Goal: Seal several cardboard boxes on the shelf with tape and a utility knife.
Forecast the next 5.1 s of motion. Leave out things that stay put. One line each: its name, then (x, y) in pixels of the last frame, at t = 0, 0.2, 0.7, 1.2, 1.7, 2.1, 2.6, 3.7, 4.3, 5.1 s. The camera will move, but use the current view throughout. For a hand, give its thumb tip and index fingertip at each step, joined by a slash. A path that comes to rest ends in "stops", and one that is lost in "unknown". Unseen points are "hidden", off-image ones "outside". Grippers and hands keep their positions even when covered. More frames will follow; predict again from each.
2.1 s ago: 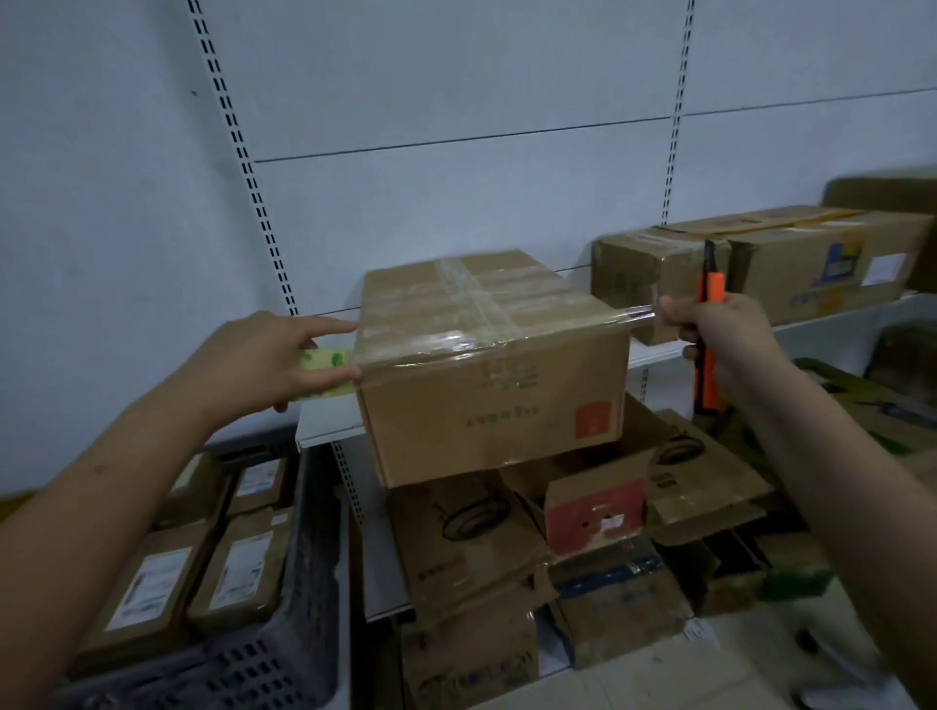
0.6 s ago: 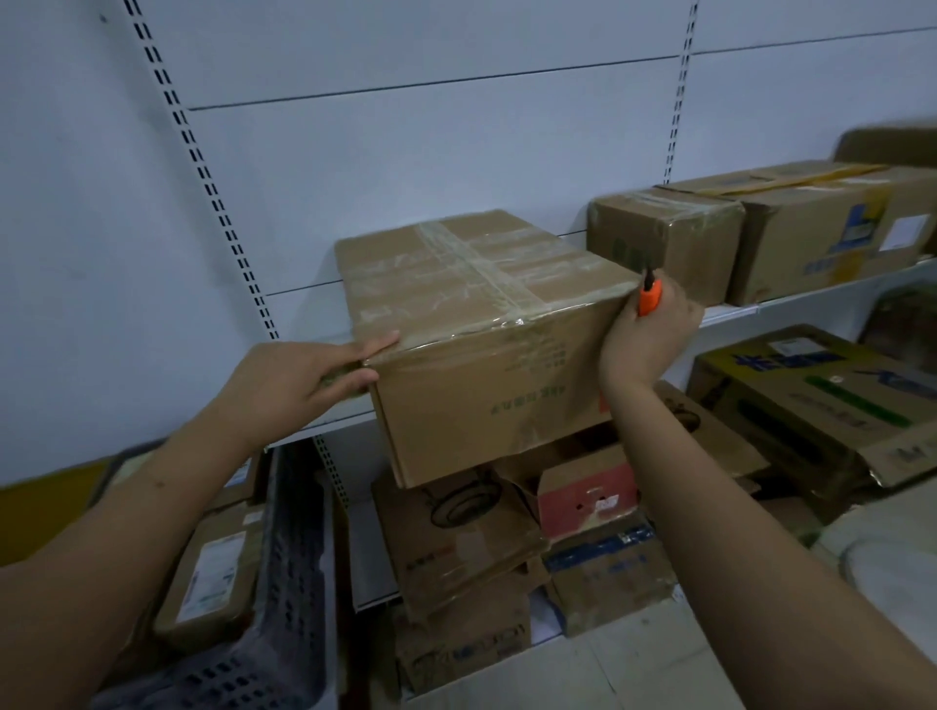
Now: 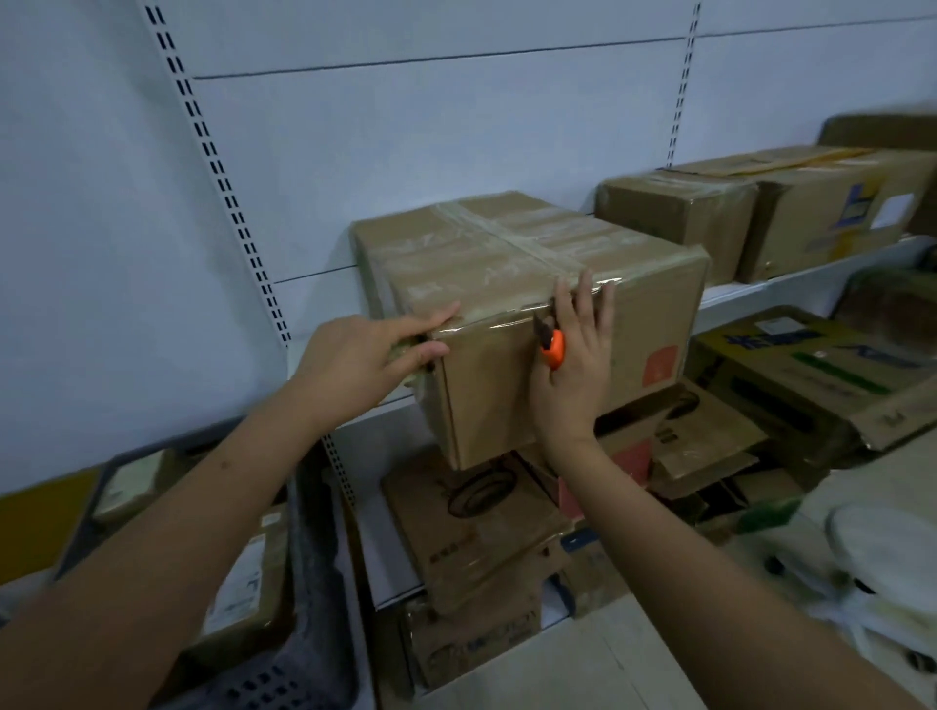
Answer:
large cardboard box with green print: (527, 315) (483, 316) (421, 299) (417, 309) (417, 309) (431, 304) (471, 315) (518, 174) (449, 187) (526, 291)
roll of clear tape with yellow-green core: (406, 356) (384, 354) (384, 348) (374, 355) (367, 376) (355, 370) (358, 338) (231, 10) (282, 234) (409, 185)
orange utility knife: (550, 344) (522, 351) (444, 361) (402, 442) (450, 442) (461, 331) (597, 361) (782, 73) (583, 231) (594, 243)
left hand: (444, 337)/(453, 289) (396, 360)/(411, 271) (403, 351)/(398, 287) (397, 348)/(394, 349) (388, 364)/(383, 368) (378, 349)/(375, 356) (381, 325)/(365, 312) (425, 81)/outside (357, 224)/(282, 196) (431, 216)/(444, 177)
right hand: (550, 332)/(568, 277) (513, 346)/(526, 286) (433, 354)/(421, 319) (388, 403)/(397, 411) (432, 427)/(449, 436) (437, 321)/(457, 318) (576, 325)/(584, 300) outside/(753, 8) (570, 195)/(562, 203) (575, 235)/(570, 260)

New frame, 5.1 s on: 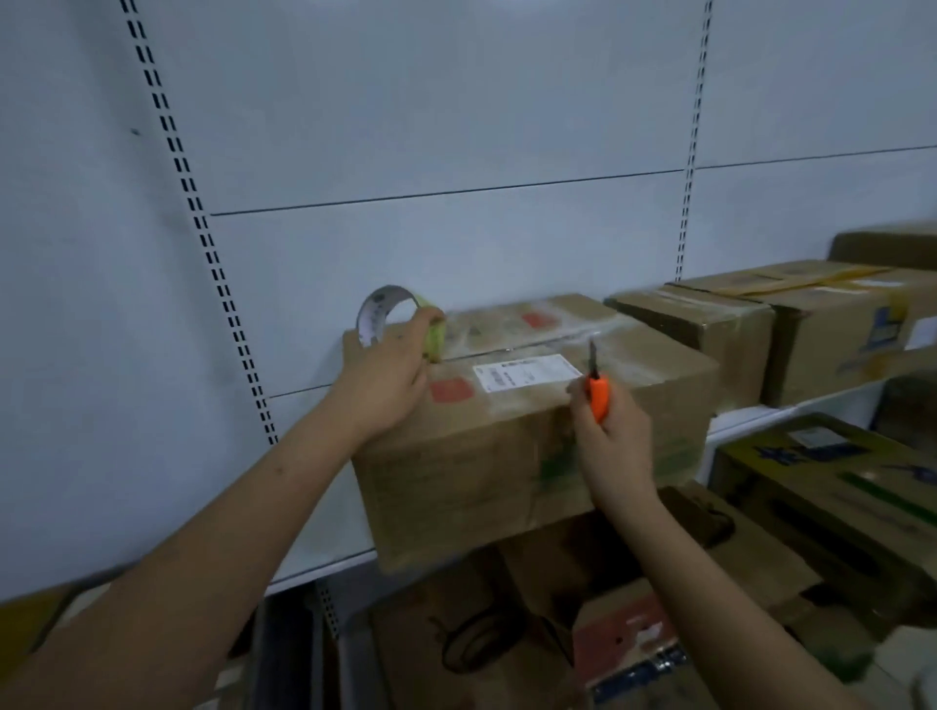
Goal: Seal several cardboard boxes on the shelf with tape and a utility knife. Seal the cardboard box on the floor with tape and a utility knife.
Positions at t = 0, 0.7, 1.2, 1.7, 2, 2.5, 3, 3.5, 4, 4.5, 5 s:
large cardboard box with green print: (527, 425) (522, 422) (490, 439) stops
roll of clear tape with yellow-green core: (400, 325) (399, 335) (584, 704) outside outside outside outside outside outside outside outside
orange utility knife: (597, 392) (642, 416) (712, 647) outside outside (515, 697) (501, 649) (474, 701) (490, 621) (435, 608) (440, 699)
narrow cardboard box with black burner picture: (466, 637) (466, 637) (466, 637) (466, 637) (467, 661) (444, 674) (459, 657) (422, 660) outside (423, 701) (419, 701)
left hand: (423, 355)/(438, 316) (435, 341)/(424, 305) (606, 687)/(607, 675) unknown
right hand: (576, 383)/(572, 409) (618, 406)/(617, 375) (684, 634)/(686, 661) (586, 699)/outside outside (491, 686)/(512, 701) (472, 664)/(481, 619) outside/(428, 699) (458, 632)/(425, 573) (440, 617)/(423, 591) (412, 698)/(440, 621)

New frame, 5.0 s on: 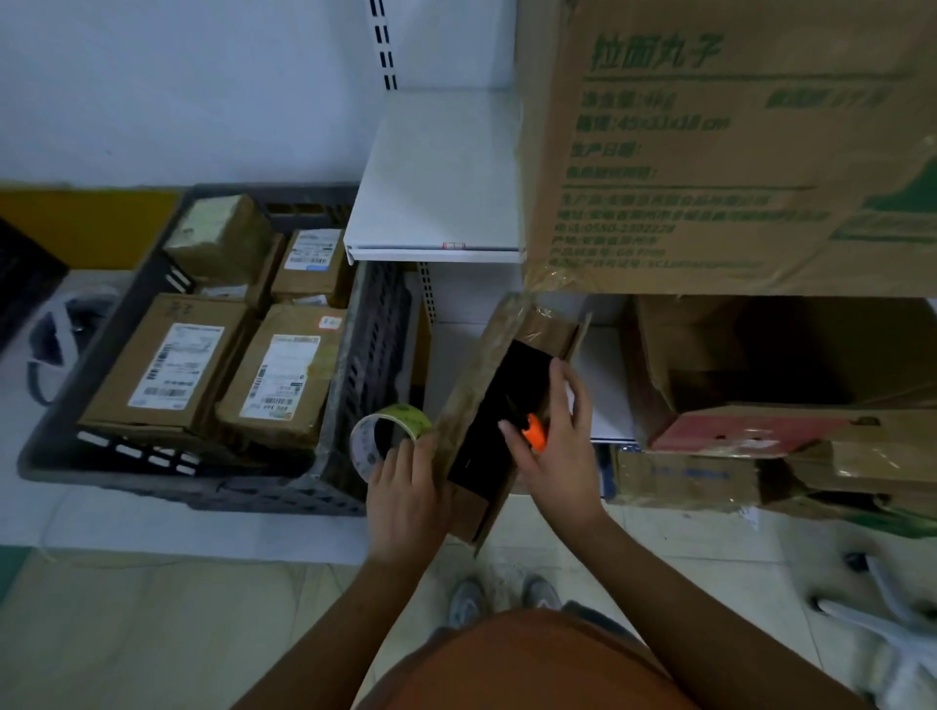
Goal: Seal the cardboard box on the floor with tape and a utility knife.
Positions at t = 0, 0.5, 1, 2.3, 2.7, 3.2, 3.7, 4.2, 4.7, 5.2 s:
roll of clear tape with yellow-green core: (391, 444) (412, 466) (471, 420) (499, 421) (480, 418) (483, 421) (491, 425) (492, 433) (472, 465) (453, 510)
orange utility knife: (533, 432) (507, 413) (525, 438) (526, 357) (515, 352) (544, 392) (545, 389) (516, 361) (524, 308) (523, 288)
narrow cardboard box with black burner picture: (505, 417) (494, 431) (483, 458) (481, 482) (481, 482) (481, 482) (481, 482) (481, 482) (488, 430) (488, 411)
left hand: (441, 471)/(430, 440) (451, 474)/(447, 460) (483, 382)/(486, 387) (498, 367)/(495, 394) (482, 369)/(468, 403) (496, 363)/(435, 371) (491, 369)/(435, 376) (488, 371)/(462, 410) (494, 425)/(494, 456) (486, 460)/(484, 492)
right hand: (503, 420)/(555, 361) (485, 415)/(505, 346) (492, 425)/(479, 414) (499, 355)/(509, 370) (494, 362)/(508, 375) (508, 369)/(521, 380) (505, 369)/(531, 378) (490, 387)/(496, 377) (514, 309)/(528, 317) (524, 291)/(534, 296)

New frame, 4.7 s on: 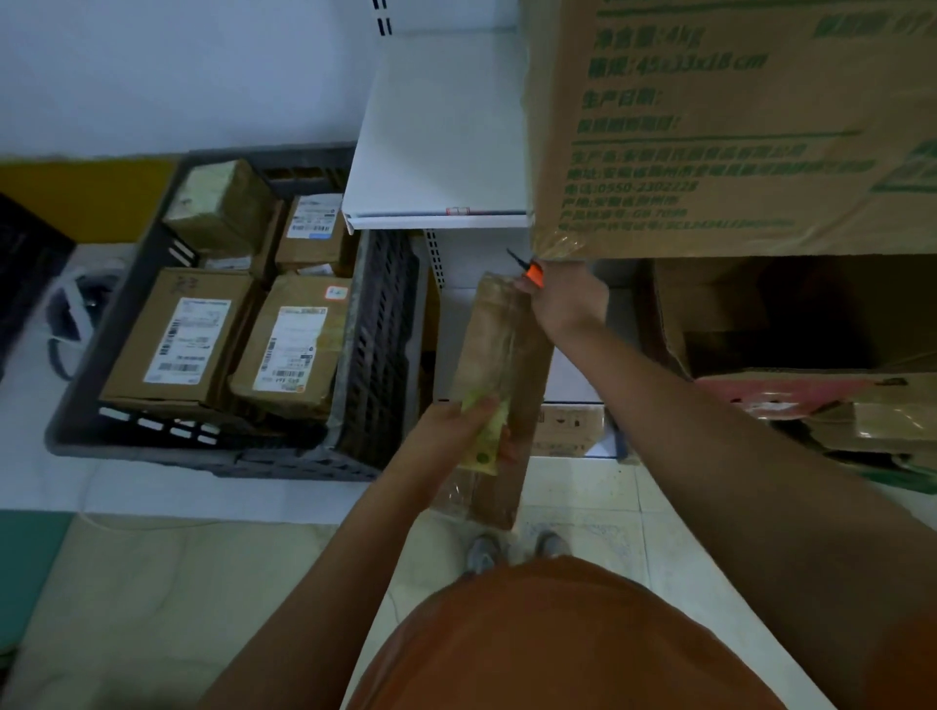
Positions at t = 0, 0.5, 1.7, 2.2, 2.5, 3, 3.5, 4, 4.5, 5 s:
roll of clear tape with yellow-green core: (482, 435) (463, 479) (462, 536) (472, 480) (509, 439) (503, 414) (488, 408) (505, 411) (487, 417) (494, 448)
orange utility knife: (533, 272) (531, 251) (530, 247) (540, 329) (535, 356) (569, 354) (550, 336) (520, 381) (589, 384) (573, 419)
narrow cardboard box with black burner picture: (498, 398) (497, 379) (494, 376) (491, 350) (515, 321) (502, 315) (484, 318) (513, 317) stops
left hand: (503, 395)/(503, 425) (495, 430)/(494, 462) (488, 477)/(484, 528) (480, 434)/(483, 464) (527, 409)/(528, 429) (521, 384)/(507, 386) (498, 383)/(468, 379) (502, 390)/(491, 382) (498, 374)/(499, 381) (513, 402)/(528, 408)
right hand: (522, 274)/(536, 282) (532, 255)/(543, 259) (517, 266)/(537, 253) (494, 319)/(484, 292) (499, 379)/(495, 313) (495, 365)/(491, 305) (483, 337)/(479, 288) (536, 387)/(538, 380) (605, 411)/(581, 379) (513, 397)/(516, 384)

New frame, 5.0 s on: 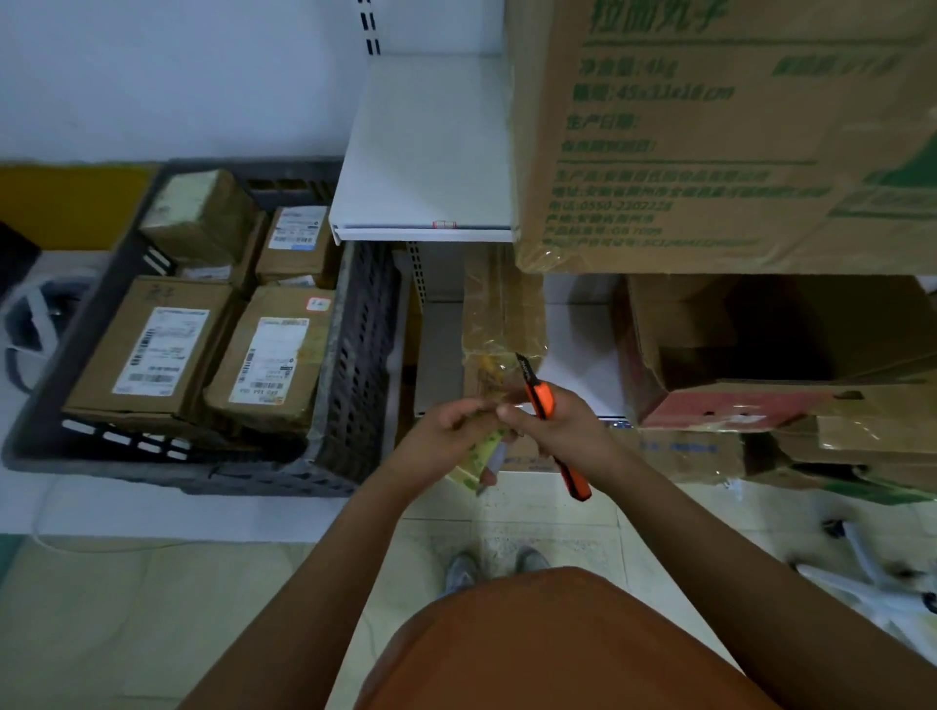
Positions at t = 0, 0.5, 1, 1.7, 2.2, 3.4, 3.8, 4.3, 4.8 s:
roll of clear tape with yellow-green core: (477, 458) (458, 449) (469, 422) (407, 341) (439, 365) (534, 385) (538, 363) (533, 365) (526, 358)
orange utility knife: (555, 429) (557, 414) (560, 407) (624, 385) (582, 386) (620, 341) (590, 334) (596, 333) (600, 384)
left hand: (497, 412)/(511, 419) (496, 407)/(515, 398) (509, 390)/(517, 361) (424, 330)/(413, 321) (455, 334)/(443, 339) (557, 360)/(533, 369) (564, 363)/(551, 337) (558, 356)/(555, 354) (542, 352)/(538, 350)
right hand: (497, 407)/(499, 395) (500, 379)/(506, 393) (509, 381)/(513, 389) (595, 351)/(595, 361) (556, 363)/(555, 362) (608, 293)/(616, 307) (563, 331)/(588, 303) (599, 346)/(610, 336) (606, 408)/(609, 400)

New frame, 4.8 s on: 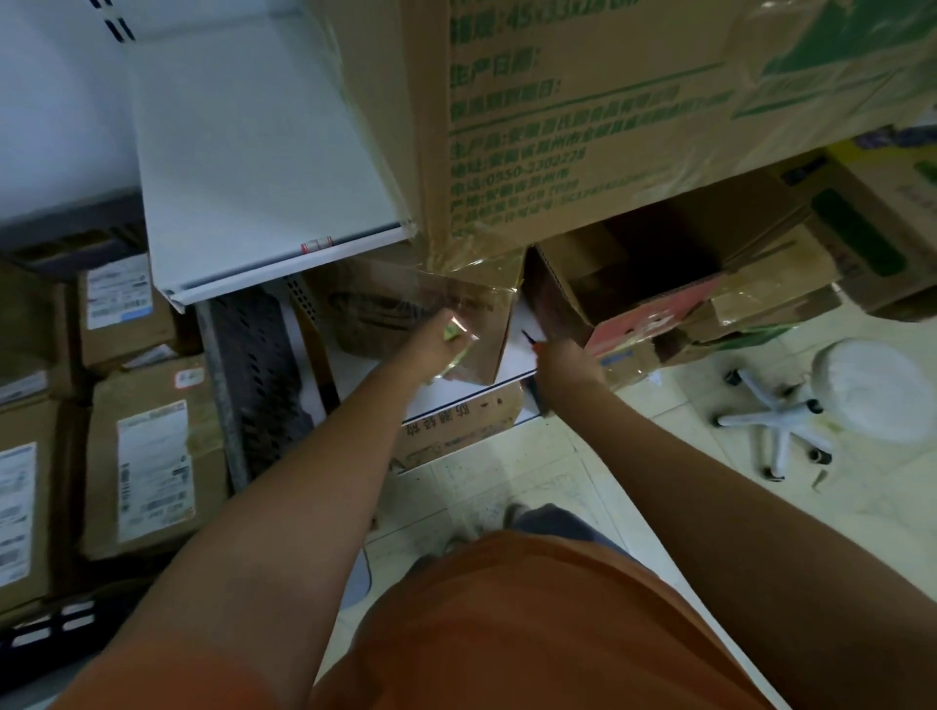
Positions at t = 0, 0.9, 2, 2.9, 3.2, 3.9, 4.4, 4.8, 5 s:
roll of clear tape with yellow-green core: (455, 347) (295, 367) (320, 354) (345, 410) (385, 448) (361, 428) (370, 421) (389, 415) (415, 408)
orange utility knife: (537, 347) (581, 321) (497, 370) (483, 380) (463, 398) (569, 381) (514, 394) (502, 379) (510, 362)
narrow cardboard box with black burner picture: (425, 315) (426, 330) (432, 363) (417, 361) (417, 361) (417, 361) (417, 361) (423, 350) (417, 344)
left hand: (469, 336)/(464, 334) (281, 334)/(287, 333) (358, 364)/(324, 340) (352, 382)/(354, 366) (413, 420)/(411, 400) (391, 429)/(388, 358) (393, 414)/(395, 349) (409, 400)/(405, 335) (431, 381)/(413, 319)
right hand: (552, 369)/(550, 360) (559, 316)/(539, 285) (470, 356)/(499, 322) (422, 357)/(422, 352) (390, 386)/(409, 394) (528, 346)/(541, 363) (480, 362)/(486, 367) (469, 350)/(478, 389) (475, 330)/(480, 357)

